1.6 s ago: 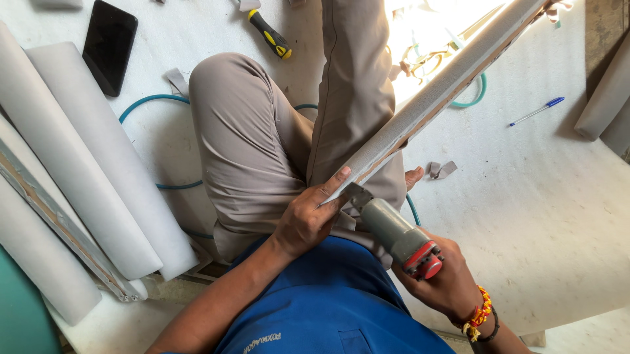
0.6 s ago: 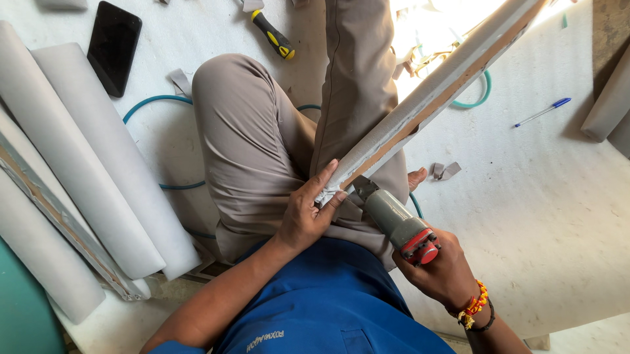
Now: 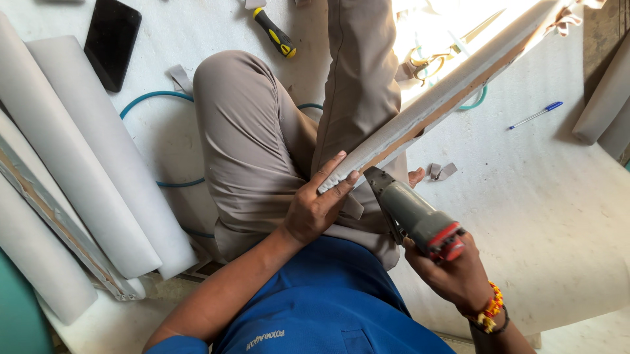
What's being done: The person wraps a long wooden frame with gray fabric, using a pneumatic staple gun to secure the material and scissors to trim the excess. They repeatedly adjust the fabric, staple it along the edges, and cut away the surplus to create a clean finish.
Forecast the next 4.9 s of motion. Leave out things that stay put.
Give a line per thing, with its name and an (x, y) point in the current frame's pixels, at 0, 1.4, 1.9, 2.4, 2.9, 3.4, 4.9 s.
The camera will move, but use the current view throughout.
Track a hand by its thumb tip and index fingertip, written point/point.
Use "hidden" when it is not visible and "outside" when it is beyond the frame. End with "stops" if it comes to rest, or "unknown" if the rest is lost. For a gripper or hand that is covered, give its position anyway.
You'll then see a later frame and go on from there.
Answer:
long wooden frame wrapped in gray fabric: (443, 95) (450, 91) (447, 89) (446, 87) (450, 86) (457, 91) (432, 141)
gray and red pneumatic staple gun: (413, 214) (424, 206) (409, 227) (403, 230) (400, 232) (413, 227) (483, 174)
left hand: (351, 189)/(360, 171) (364, 190)/(352, 151) (355, 187)/(355, 152) (352, 186)/(353, 151) (357, 188)/(352, 151) (363, 182)/(353, 152) (322, 191)/(320, 195)
right hand: (406, 247)/(413, 242) (414, 239)/(418, 226) (402, 260)/(408, 253) (397, 261)/(403, 255) (396, 260)/(402, 257) (406, 257)/(413, 253) (490, 171)/(483, 174)

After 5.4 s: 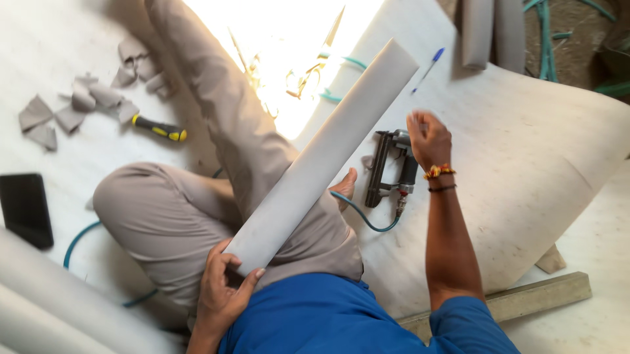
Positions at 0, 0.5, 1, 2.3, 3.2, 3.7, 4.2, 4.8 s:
long wooden frame wrapped in gray fabric: (323, 157) (290, 170) (306, 177) (221, 119) (204, 176) (170, 150) (173, 164) (167, 164)
large scissors with brass handles: (251, 74) (251, 74) (251, 74) hidden (259, 80) (326, 104) (333, 237) (310, 226)
left hand: (261, 271)/(237, 258) (215, 272)/(186, 242) (237, 282)/(225, 256) (235, 269)/(184, 241) (268, 268)/(227, 233) (227, 255)/(217, 241) (236, 247)/(231, 239) (233, 240)/(229, 238)
right hand: (411, 117)/(415, 115) (406, 70)/(392, 62) (390, 67)/(368, 57) (285, 92)/(261, 78) (268, 117)/(279, 109) (327, 157)/(333, 144) (353, 268)/(366, 239) (335, 235)/(344, 220)

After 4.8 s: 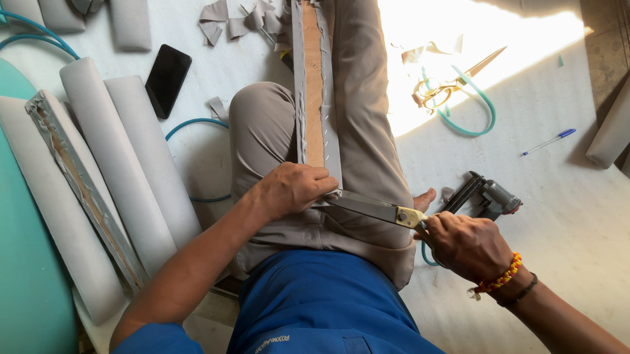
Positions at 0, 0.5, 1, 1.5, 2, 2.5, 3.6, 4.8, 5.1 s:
long wooden frame wrapped in gray fabric: (316, 93) (316, 92) (311, 95) (312, 100) (312, 99) (316, 99) (336, 99) (289, 24) (323, 85)
large scissors with brass handles: (399, 215) (408, 214) (374, 195) (376, 196) (394, 218) (382, 224) (444, 242) (499, 218) (461, 250)
left hand: (331, 189)/(328, 185) (341, 191)/(326, 177) (307, 197)/(316, 195) (310, 196)/(318, 194) (302, 212)/(308, 201) (316, 196)/(315, 192) (393, 180)/(395, 172) outside (315, 31)/(297, 28)
right hand: (419, 237)/(434, 228) (422, 251)/(440, 225) (397, 216)/(403, 197) (402, 215)/(405, 198) (413, 249)/(424, 220) (397, 256)/(411, 238) (435, 280)/(468, 286) (463, 251)/(469, 254) (442, 280)/(469, 277)

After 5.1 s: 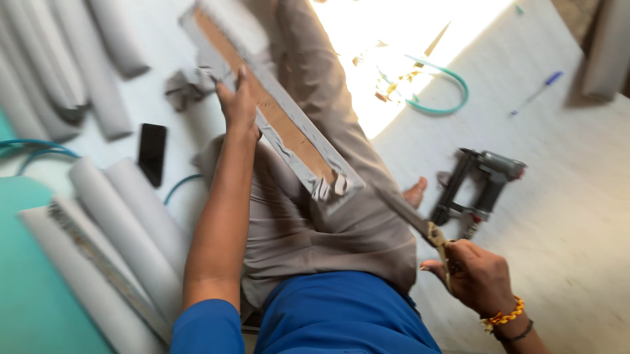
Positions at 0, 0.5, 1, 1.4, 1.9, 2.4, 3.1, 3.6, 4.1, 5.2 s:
long wooden frame wrapped in gray fabric: (271, 110) (276, 122) (261, 120) (264, 115) (262, 116) (259, 115) (257, 112) (256, 110) (255, 116) (244, 124)
large scissors with brass handles: (428, 231) (438, 230) (398, 262) (387, 257) (392, 270) (388, 261) (379, 252) (371, 243) (398, 213) (382, 201)
left hand: (243, 68)/(232, 69) (288, 134)/(274, 111) (324, 189)/(324, 179) (323, 189)/(320, 188) (310, 188)/(310, 187) (308, 189)/(307, 189) (308, 192)/(308, 191) (298, 187)/(298, 186) (308, 189)/(302, 181) (256, 152)/(245, 143)
right hand: (422, 265)/(450, 255) (438, 268)/(471, 260) (433, 296)/(431, 308) (417, 278)/(415, 301) (410, 306)/(421, 321) (416, 287)/(419, 309) (405, 269)/(408, 295) (388, 271)/(404, 285) (409, 248)/(437, 225) (393, 235)/(426, 222)

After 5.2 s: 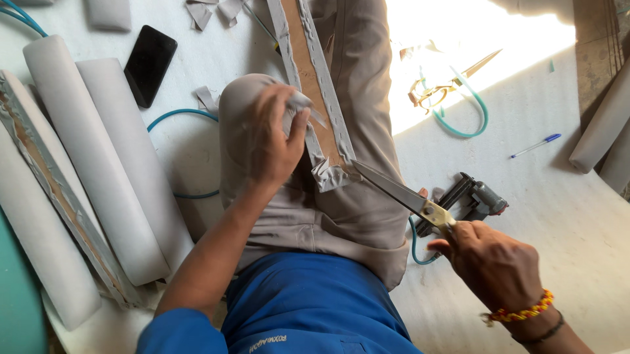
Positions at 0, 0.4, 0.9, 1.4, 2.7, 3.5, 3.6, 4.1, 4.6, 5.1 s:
long wooden frame wrapped in gray fabric: (309, 81) (319, 83) (349, 46) (358, 43) (363, 37) (365, 30) (367, 30) (365, 28) (359, 27) (355, 35)
large scissors with brass handles: (423, 208) (441, 232) (420, 244) (411, 232) (395, 225) (390, 210) (385, 207) (398, 220) (384, 198) (443, 218)
left hand: (312, 117)/(300, 103) (338, 172)/(335, 160) (390, 128)/(391, 119) (390, 131)/(400, 122) (396, 120)/(390, 114) (390, 123)/(387, 118) (391, 123)/(386, 118) (387, 113)/(383, 110) (381, 121)/(379, 117) (380, 117)/(395, 110)
right hand: (428, 245)/(464, 241) (438, 272)/(450, 276) (453, 284)/(423, 294) (450, 269)/(416, 283) (431, 257)/(398, 277) (414, 238)/(390, 263) (406, 235)/(386, 260) (429, 251)/(397, 271) (396, 227)/(383, 252) (424, 260)/(465, 264)

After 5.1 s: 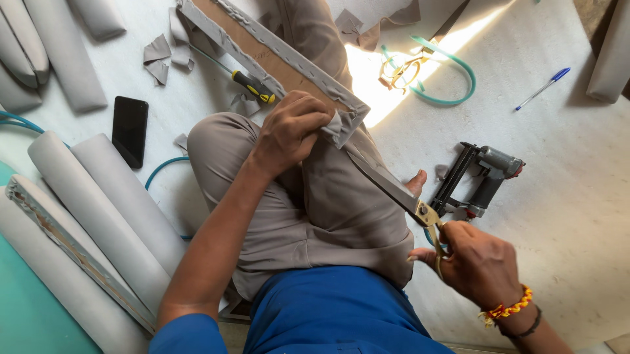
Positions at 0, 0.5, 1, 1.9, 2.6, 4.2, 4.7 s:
long wooden frame wrapped in gray fabric: (272, 64) (265, 57) (253, 49) (277, 71) (269, 63) (39, 243) (64, 296)
large scissors with brass handles: (418, 208) (407, 185) (378, 156) (429, 157) (426, 145) (404, 105) (404, 105)
left hand: (321, 129)/(331, 119) (342, 121)/(339, 113) (361, 121)/(357, 113) (258, 19)/(265, 27) (265, 58)/(269, 50) (102, 249)/(77, 267) (108, 323)/(86, 330)
right hand: (407, 256)/(452, 251) (408, 224)/(462, 225) (382, 200)/(434, 187) (421, 192)/(457, 204) (412, 167)/(421, 184) unknown

